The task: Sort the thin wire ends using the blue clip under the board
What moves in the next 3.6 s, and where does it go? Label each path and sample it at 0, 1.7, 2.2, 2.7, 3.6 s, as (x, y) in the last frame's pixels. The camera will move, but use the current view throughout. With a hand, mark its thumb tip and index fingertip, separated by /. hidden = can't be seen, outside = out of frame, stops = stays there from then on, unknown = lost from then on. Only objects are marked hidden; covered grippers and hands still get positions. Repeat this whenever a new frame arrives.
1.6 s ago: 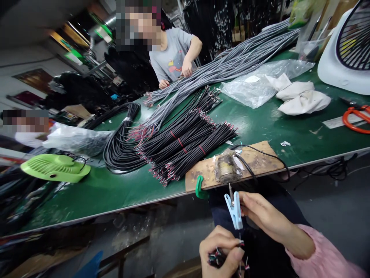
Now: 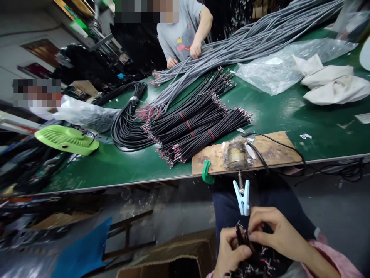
bunch of black cables with thin wire ends: (243, 239) (220, 238) (228, 237) (235, 236) (233, 234)
left hand: (249, 252)/(248, 239) (243, 235)/(241, 232) unknown
right hand: (246, 238)/(248, 239) (245, 183)/(229, 195) (252, 180)/(239, 196) (241, 224)/(243, 228) (251, 228)/(246, 231)

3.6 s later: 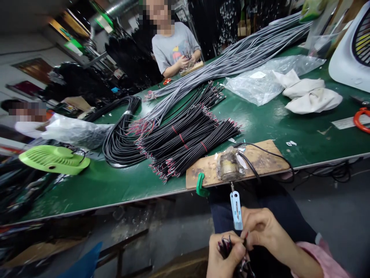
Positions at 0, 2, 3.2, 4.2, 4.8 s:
bunch of black cables with thin wire ends: (230, 250) (217, 245) (224, 256) stops
left hand: (242, 245)/(246, 252) (239, 236)/(240, 238) (236, 246)/(238, 256) (238, 243)/(241, 256) (242, 243)/(242, 256)
right hand: (246, 242)/(242, 245) (238, 196)/(230, 211) (236, 231)/(242, 244) (243, 229)/(241, 235) (245, 232)/(243, 241)

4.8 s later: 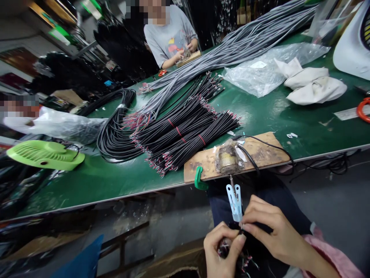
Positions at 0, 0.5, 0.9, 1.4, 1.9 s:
right hand: (244, 223)/(242, 232) (245, 226)/(243, 234) (241, 224)/(238, 229) (247, 222)/(241, 226) (243, 222)/(237, 225)

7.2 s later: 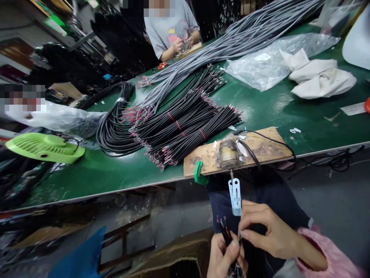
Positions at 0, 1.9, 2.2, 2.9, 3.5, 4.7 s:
bunch of black cables with thin wire ends: (229, 240) hidden (219, 234) (229, 246) (228, 246) (231, 242)
right hand: (238, 231)/(239, 242) (244, 176)/(233, 196) (245, 200)/(241, 205) (242, 226)/(245, 235) (249, 228)/(242, 226) (244, 221)/(242, 230)

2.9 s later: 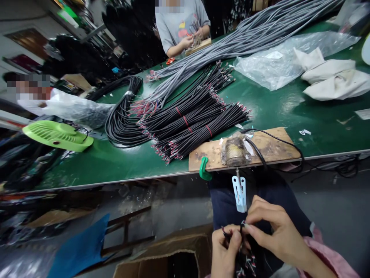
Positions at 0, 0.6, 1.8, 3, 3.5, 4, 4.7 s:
right hand: (245, 223)/(247, 232) (252, 226)/(245, 223) (247, 219)/(245, 227) (236, 183)/(240, 198) (248, 177)/(236, 191) (236, 217)/(238, 218) (241, 221)/(243, 230)

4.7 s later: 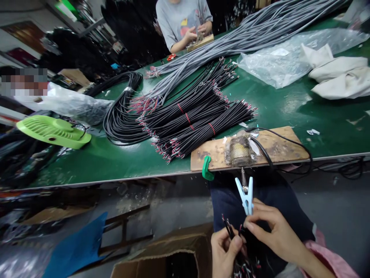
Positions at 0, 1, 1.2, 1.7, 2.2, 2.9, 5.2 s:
bunch of black cables with thin wire ends: (234, 238) (235, 237) (235, 237) (235, 235) (233, 234) (234, 235) (243, 233)
left hand: (239, 236)/(240, 246) (238, 236)/(242, 254) (237, 238)/(241, 249) (238, 231)/(242, 254) (237, 231)/(241, 258) (237, 230)/(242, 255) (251, 241)/(246, 230)
right hand: (245, 223)/(246, 232) (253, 229)/(243, 228) (251, 230)/(243, 232) (251, 225)/(243, 223) (254, 228)/(247, 224) (248, 227)/(244, 222) (239, 224)/(243, 227)

